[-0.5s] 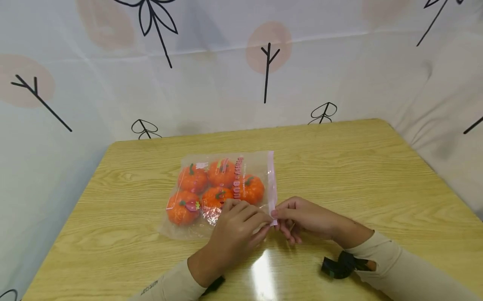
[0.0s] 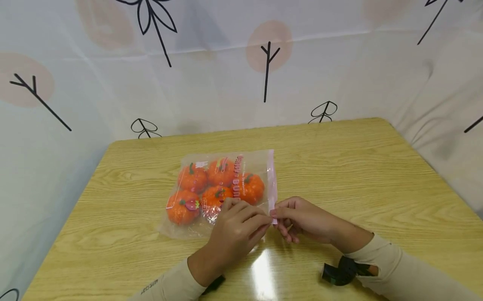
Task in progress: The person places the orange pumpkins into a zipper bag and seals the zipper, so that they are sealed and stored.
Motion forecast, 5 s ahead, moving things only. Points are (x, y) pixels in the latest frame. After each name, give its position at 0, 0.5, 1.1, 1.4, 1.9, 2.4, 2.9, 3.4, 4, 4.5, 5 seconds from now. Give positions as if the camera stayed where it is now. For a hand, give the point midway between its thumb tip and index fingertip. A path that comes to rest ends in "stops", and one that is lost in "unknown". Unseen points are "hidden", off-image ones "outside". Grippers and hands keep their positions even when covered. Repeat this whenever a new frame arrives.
clear zipper bag of orange pumpkins: (220, 194) (220, 194) (220, 194) (221, 194) (220, 194) (221, 194) (223, 194) (225, 194) (229, 195) (233, 196) (236, 195)
left hand: (278, 223) (278, 224) (280, 226) (280, 227) (281, 228) (283, 232) (284, 235) (285, 239) (288, 245) (289, 247) (290, 249)
right hand: (281, 222) (282, 221) (282, 219) (282, 217) (282, 213) (282, 210) (284, 206) (285, 202) (287, 198) (289, 194) (291, 189)

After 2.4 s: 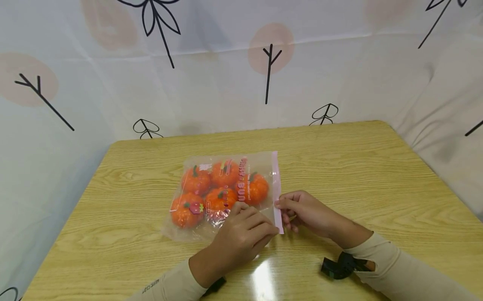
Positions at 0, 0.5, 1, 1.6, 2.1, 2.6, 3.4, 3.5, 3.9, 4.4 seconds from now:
clear zipper bag of orange pumpkins: (224, 196) (226, 196) (228, 196) (232, 197) (235, 197) (239, 197) (243, 197) (244, 197) (247, 197) (250, 198)
left hand: (285, 234) (287, 237) (288, 241) (290, 247) (291, 249) (292, 251) (294, 257) (294, 258) (295, 261) (297, 265)
right hand: (285, 212) (286, 207) (287, 204) (289, 200) (291, 196) (293, 191) (299, 183) (300, 182) (303, 179) (307, 174)

